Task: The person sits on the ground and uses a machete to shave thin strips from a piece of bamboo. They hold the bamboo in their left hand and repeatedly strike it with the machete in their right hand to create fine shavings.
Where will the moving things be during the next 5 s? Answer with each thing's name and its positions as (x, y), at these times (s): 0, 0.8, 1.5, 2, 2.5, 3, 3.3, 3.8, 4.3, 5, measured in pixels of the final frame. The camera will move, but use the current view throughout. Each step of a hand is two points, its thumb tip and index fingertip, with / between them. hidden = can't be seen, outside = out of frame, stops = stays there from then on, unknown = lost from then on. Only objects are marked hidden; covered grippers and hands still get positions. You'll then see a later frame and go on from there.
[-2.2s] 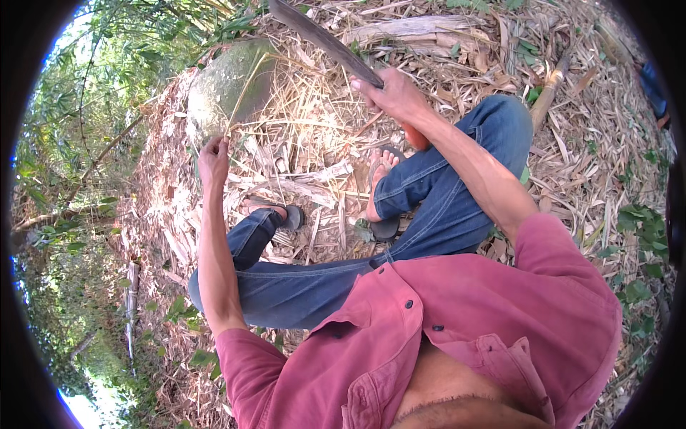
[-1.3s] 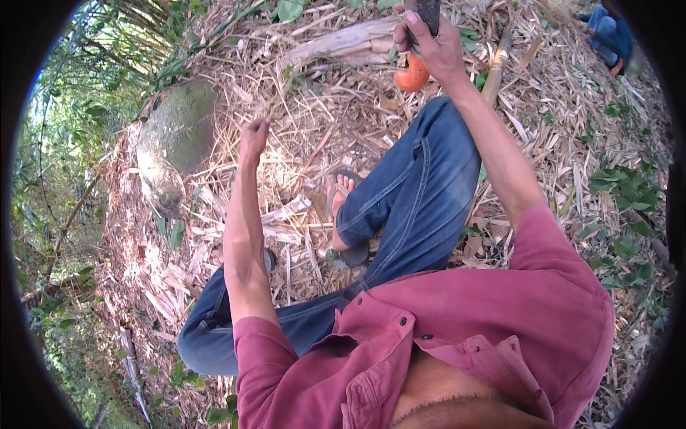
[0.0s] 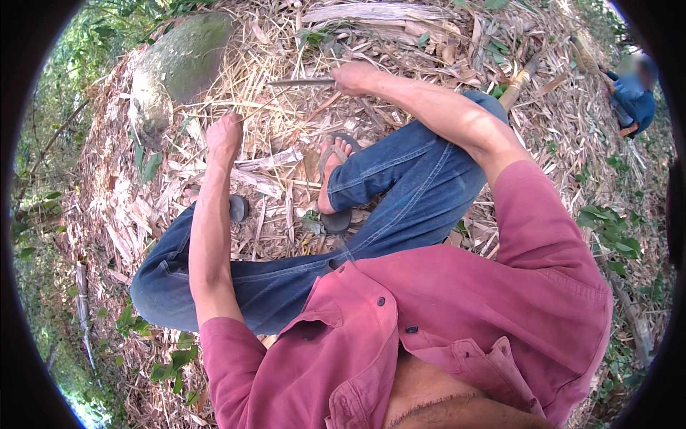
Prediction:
machete with orange handle: (324, 82) (288, 67) (335, 98) (296, 57) (260, 82) (265, 89) (280, 67) (310, 22) (265, 71) (256, 96)
thin bamboo strip: (255, 108) (246, 104) (250, 104) (203, 93) (215, 97) (235, 106) (238, 119) (242, 114) (211, 109) (223, 101)
left hand: (233, 120)/(236, 124) (224, 105)/(222, 112) (230, 104)/(231, 109) (201, 111)/(201, 111) (213, 111)/(224, 117) (237, 118)/(247, 123) (236, 143)/(249, 151) (234, 166)/(247, 173) (213, 123)/(227, 126) (223, 117)/(236, 122)
right hand: (336, 84)/(339, 80) (296, 78)/(299, 76) (335, 103)/(341, 98) (291, 63)/(305, 67) (276, 89)/(288, 85) (288, 86)/(291, 82) (290, 71)/(301, 71) (319, 38)/(324, 45) (278, 80)/(290, 79) (278, 92)/(279, 84)

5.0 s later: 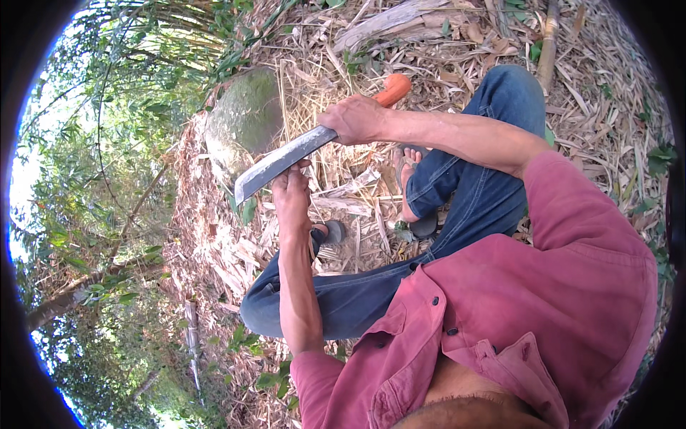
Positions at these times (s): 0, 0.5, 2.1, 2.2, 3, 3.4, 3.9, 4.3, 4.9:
machete with orange handle: (318, 136) (325, 135) (327, 140) (328, 145) (329, 105) (341, 78) (337, 88) (329, 148) (330, 132)
thin bamboo strip: (290, 150) (299, 160) (300, 166) (300, 167) (304, 164) (309, 170) stops
left hand: (295, 163)/(308, 163) (306, 175)/(320, 174) (304, 179)/(315, 174) (304, 179)/(316, 175) (308, 184)/(317, 179) (312, 188)/(323, 183) (312, 183)/(322, 177) (311, 183)/(316, 171) (309, 185)/(315, 172)
right hand: (335, 128)/(334, 121) (339, 127)/(343, 123) (343, 131)/(346, 127) (343, 136)/(345, 132) (347, 101)/(351, 101) (353, 90)/(356, 91) (347, 97)/(356, 98) (341, 141)/(342, 136) (346, 123)/(347, 120)

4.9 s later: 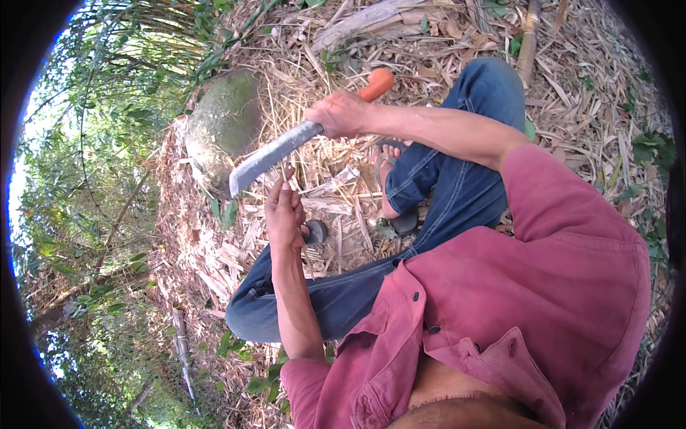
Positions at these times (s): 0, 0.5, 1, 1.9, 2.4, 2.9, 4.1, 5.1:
machete with orange handle: (308, 130) (314, 109) (317, 107) (319, 91) (314, 99) (316, 87) (314, 122) (310, 133)
thin bamboo strip: (284, 172) (292, 174) (295, 175) (300, 176) (301, 176) (299, 183) (304, 201) (304, 194)
right hand: (323, 121)/(325, 118) (334, 106)/(332, 104) (334, 104)/(336, 103) (334, 101)/(340, 99) (331, 103)/(334, 100) (323, 96)/(332, 97) (325, 127)/(328, 120) (322, 127)/(328, 122)

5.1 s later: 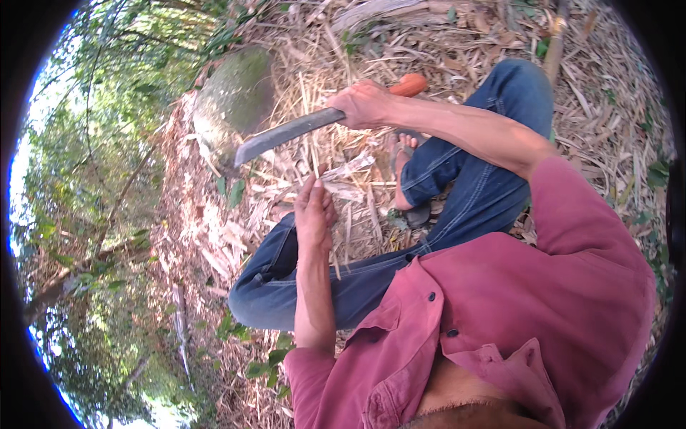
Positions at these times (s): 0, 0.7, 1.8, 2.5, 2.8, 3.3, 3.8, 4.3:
machete with orange handle: (327, 116) (342, 60) (324, 59) (332, 89) (318, 103) (315, 121) (324, 93) (326, 64)
thin bamboo strip: (318, 180) (320, 178) (262, 154) (251, 122) (239, 123) (281, 103) (302, 129) (303, 135)
left hand: (321, 181)/(324, 167) (322, 186)/(330, 173) (258, 169)/(259, 156) (296, 119)/(303, 112) (285, 128)/(289, 125) (304, 144)/(312, 140) (315, 173)/(325, 172) (319, 213)/(330, 212)
right hand: (341, 111)/(347, 106) (350, 69)/(360, 71) (319, 72)/(335, 80) (318, 110)/(319, 109) (314, 119)/(324, 126) (331, 120)/(331, 110) (341, 90)/(338, 87) (348, 65)/(347, 62)

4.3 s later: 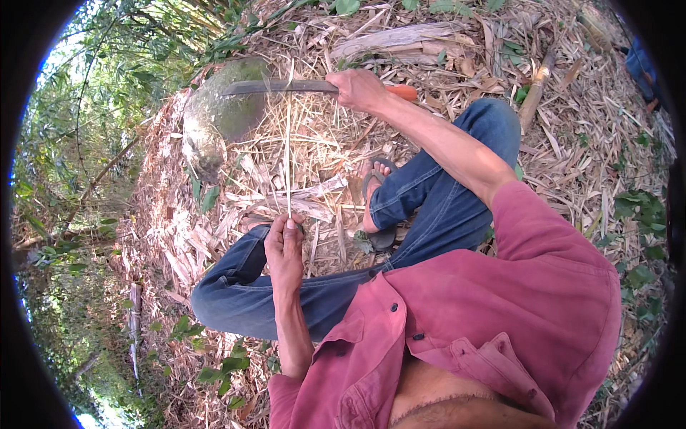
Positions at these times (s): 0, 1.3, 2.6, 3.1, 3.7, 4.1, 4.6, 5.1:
machete with orange handle: (319, 86) (304, 163) (314, 117) (334, 73) (296, 170) (301, 140) (310, 105) (315, 93)
thin bamboo strip: (288, 145) (268, 146) (292, 181) (292, 176) (267, 159) (269, 172) (278, 161) (280, 159)
left hand: (291, 220)/(301, 221) (280, 194)/(287, 190) (300, 246)/(310, 240) (300, 260)/(310, 256) (271, 214)/(267, 208) (275, 217)/(270, 210) (279, 226)/(279, 218) (278, 229)/(281, 224)
right hand: (339, 91)/(339, 87) (315, 157)/(315, 149) (330, 113)/(332, 111) (344, 84)/(352, 86) (310, 161)/(313, 155) (315, 138)/(318, 133) (327, 110)/(332, 112) (327, 100)/(327, 102)

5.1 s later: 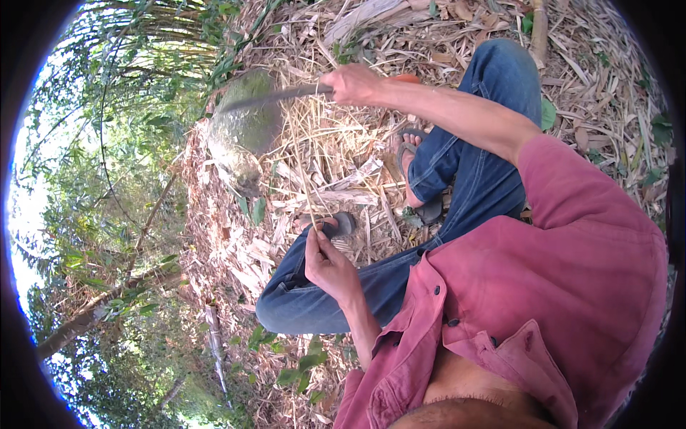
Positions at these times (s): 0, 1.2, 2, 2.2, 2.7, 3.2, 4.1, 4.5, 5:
machete with orange handle: (317, 89) (323, 108) (327, 132) (328, 113) (325, 131) (330, 115) (333, 129) (329, 125) (326, 111)
thin bamboo strip: (301, 166) (311, 183) (321, 185) (325, 185) (333, 190) (335, 191) (327, 192) (332, 195) (325, 186)
left hand: (319, 232)/(321, 226) (326, 236)/(335, 229) (337, 235)/(345, 226) (342, 236)/(351, 227) (352, 238)/(360, 231) (358, 245)/(365, 240) (354, 249)/(363, 245) (358, 249)/(366, 244) (352, 245)/(361, 239)
right hand: (331, 91)/(333, 93) (337, 100)/(338, 102) (340, 119)/(342, 121) (341, 112)/(344, 116) (337, 123)/(341, 122) (342, 117)/(347, 117) (347, 124)/(351, 127) (343, 124)/(352, 126) (335, 110)/(346, 109)

